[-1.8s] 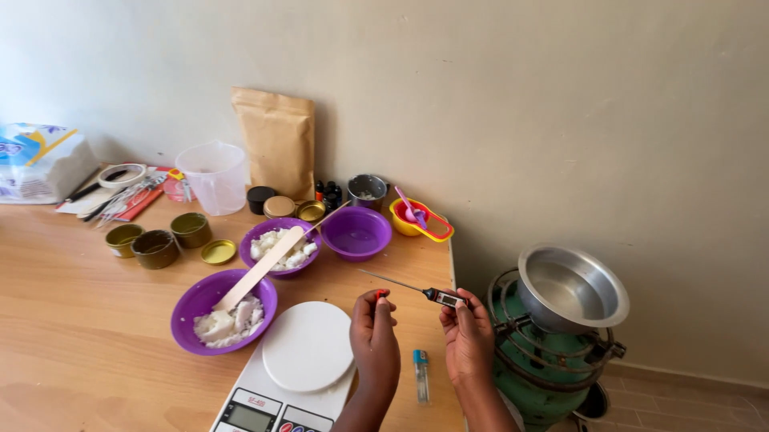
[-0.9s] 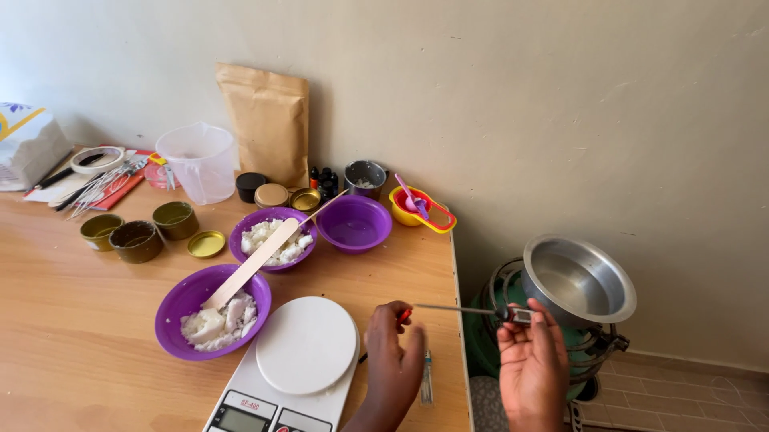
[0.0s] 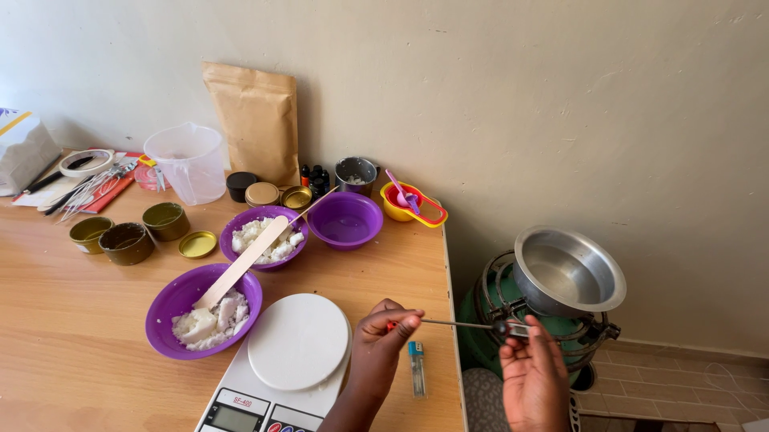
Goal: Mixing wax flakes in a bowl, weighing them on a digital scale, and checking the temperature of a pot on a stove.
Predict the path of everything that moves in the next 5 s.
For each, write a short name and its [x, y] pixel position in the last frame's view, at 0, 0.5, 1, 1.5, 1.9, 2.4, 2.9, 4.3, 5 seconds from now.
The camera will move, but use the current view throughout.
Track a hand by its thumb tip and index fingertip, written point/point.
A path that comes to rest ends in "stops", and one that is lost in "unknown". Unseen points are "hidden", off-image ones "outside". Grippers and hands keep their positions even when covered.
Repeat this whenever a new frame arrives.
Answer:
digital probe thermometer: [509, 328] [560, 358] [549, 363] [496, 334] [461, 314] [412, 290] [415, 298] [396, 317] [396, 317]
black probe sheath with red clip: [390, 326] [407, 335] [409, 338] [380, 310] [381, 278] [359, 284] [362, 279] [351, 289] [351, 289]
white digital kitchen scale: [286, 373] [286, 373] [286, 373] [286, 373] [286, 373] [286, 373] [286, 373] [308, 367] [332, 384]
left hand: [419, 319]/[423, 315] [434, 327]/[432, 329] [438, 331]/[437, 331] [458, 328]/[450, 330] [440, 318]/[448, 287] [415, 325]/[415, 297] [408, 325]/[412, 298] [278, 424]/[246, 384] outside/[273, 405]
right hand: [534, 332]/[529, 320] [591, 358]/[600, 339] [579, 365]/[591, 349] [515, 345]/[524, 325] [480, 319]/[476, 312] [426, 290]/[429, 286] [414, 299]/[414, 290] [378, 418]/[378, 378] [402, 430]/[393, 414]

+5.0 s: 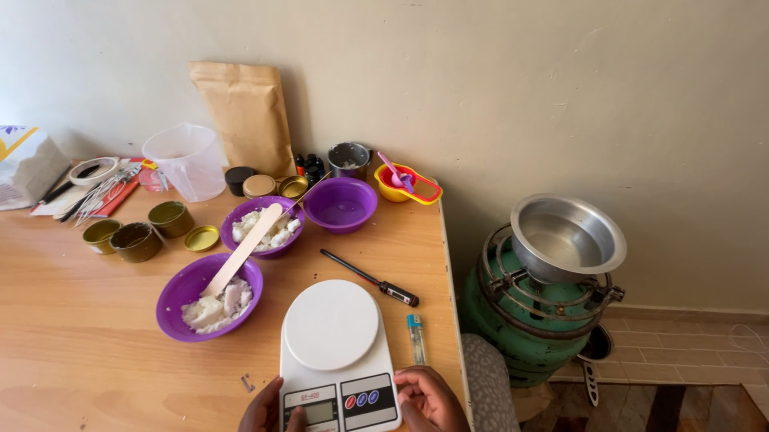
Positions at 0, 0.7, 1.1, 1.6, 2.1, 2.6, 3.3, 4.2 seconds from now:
purple bowl of wax flakes: [209, 296] [209, 296] [209, 296] [209, 296] [209, 296] [209, 296] [212, 295] [341, 304]
wide wooden spatula: [243, 251] [243, 251] [243, 251] [243, 251] [243, 251] [243, 251] [243, 251] [409, 301]
left hand: [301, 408]/[282, 381] [305, 401]/[284, 378] [307, 407]/[279, 377] [313, 408]/[279, 370] [318, 404]/[286, 373] [293, 380]/[266, 352] [177, 306]/[144, 303] [300, 292]/[307, 257]
right hand: [403, 395]/[394, 381] [402, 389]/[398, 371] [404, 391]/[401, 370] [405, 388]/[397, 379] [404, 389]/[394, 389] [414, 372]/[405, 365] [385, 313]/[378, 310] [383, 328]/[384, 305]

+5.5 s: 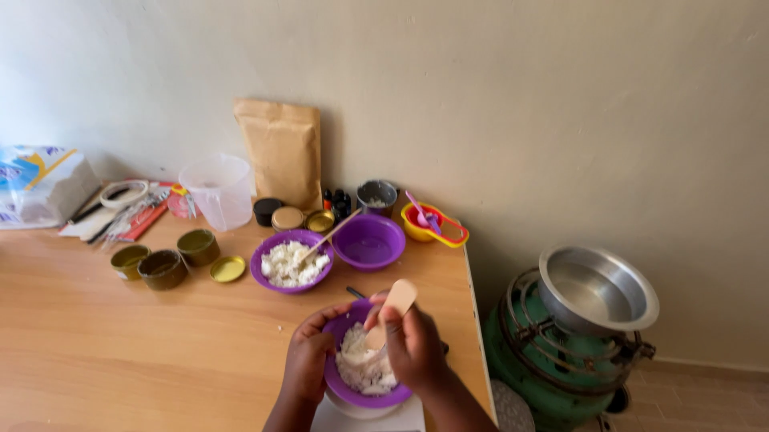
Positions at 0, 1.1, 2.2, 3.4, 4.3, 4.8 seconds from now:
purple bowl of wax flakes: [367, 354] [366, 340] stops
wide wooden spatula: [389, 314] [408, 314] [383, 306] [402, 309] [412, 305] [401, 307]
left hand: [335, 349]/[349, 310] [333, 346]/[338, 308] [334, 345]/[339, 311] [334, 345]/[339, 312] [333, 343]/[336, 308] [331, 331]/[338, 308]
right hand: [389, 311]/[374, 303] [411, 308]/[397, 309] [380, 310]/[376, 322] [404, 303]/[391, 307] [417, 298]/[404, 298] [406, 303]/[390, 309]

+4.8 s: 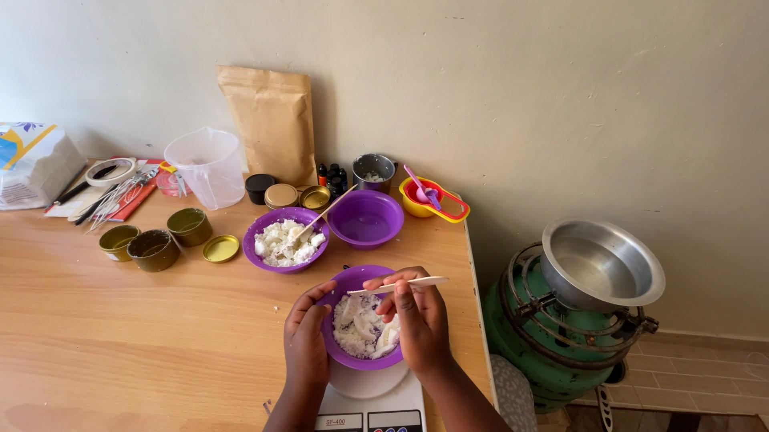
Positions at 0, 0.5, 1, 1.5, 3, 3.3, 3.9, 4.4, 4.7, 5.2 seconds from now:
wide wooden spatula: [396, 287] [403, 292] [395, 296] [396, 294] [422, 302] [387, 319] [391, 291] [425, 277] [407, 283] [414, 274]
left hand: [326, 311]/[333, 287] [316, 297]/[327, 276] [312, 294]/[329, 277] [312, 295]/[328, 278] [327, 312]/[330, 282] stops
right hand: [401, 283]/[385, 289] [409, 288]/[397, 290] [397, 291]/[389, 291] [402, 291]/[391, 290] [416, 296]/[409, 288] [368, 327]/[366, 327] [382, 295]/[373, 276] [426, 273]/[410, 273] [404, 278]/[386, 288] [412, 268]/[397, 276]

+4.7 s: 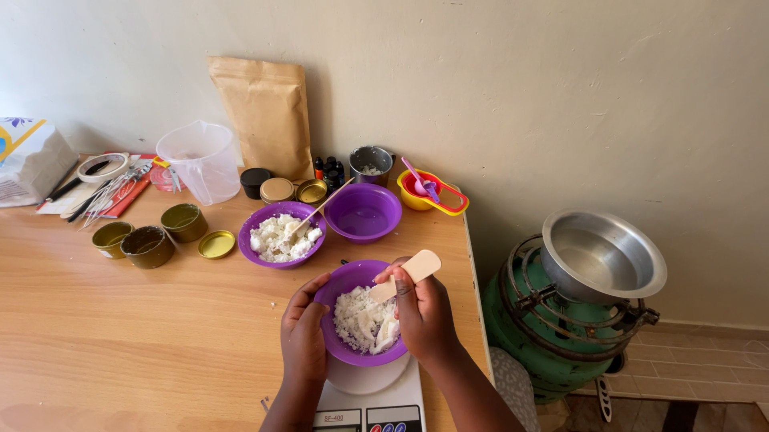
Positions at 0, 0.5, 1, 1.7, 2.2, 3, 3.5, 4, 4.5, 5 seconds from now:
wide wooden spatula: [404, 277] [412, 268] [412, 277] [395, 283] [388, 281] [389, 291] [391, 290] [401, 297] [414, 285] [407, 284]
left hand: [324, 309]/[328, 278] [325, 310]/[326, 279] [322, 309]/[324, 279] [321, 309]/[323, 280] [327, 313]/[324, 283] [314, 302]/[323, 281] [324, 300]/[322, 279] [312, 297]/[300, 271] [322, 279]/[330, 246] [321, 298]/[332, 258]
right hand: [401, 273]/[383, 283] [410, 262]/[394, 270] [411, 272]/[395, 280] [392, 276]/[378, 289] [384, 273]/[372, 286] [385, 285]/[366, 294] [388, 283]/[371, 283] [395, 283]/[379, 285] [416, 268]/[396, 274] [400, 274]/[386, 273]

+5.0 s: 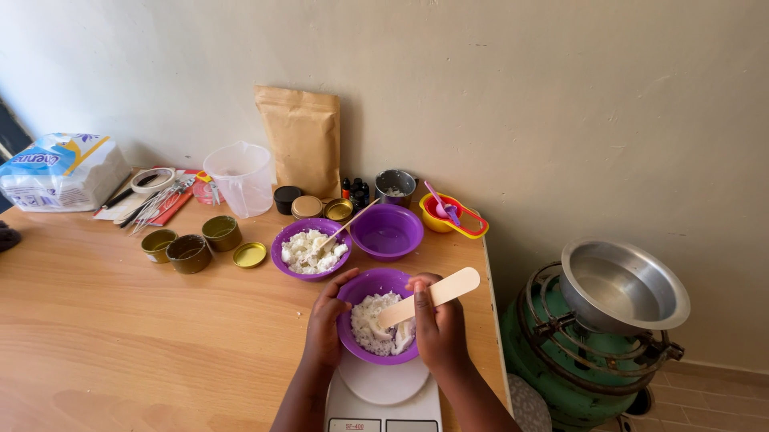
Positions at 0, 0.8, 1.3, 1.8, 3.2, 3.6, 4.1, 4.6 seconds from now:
wide wooden spatula: [428, 298] [438, 305] [443, 302] [452, 303] [435, 299] [453, 292] [412, 311] [434, 305]
right hand: [422, 287]/[409, 286] [429, 283]/[415, 288] [426, 286]/[422, 287] [464, 281]/[445, 279] [413, 295]/[420, 270] [450, 287]/[444, 266] [400, 310]/[395, 311] [429, 294]/[418, 302]

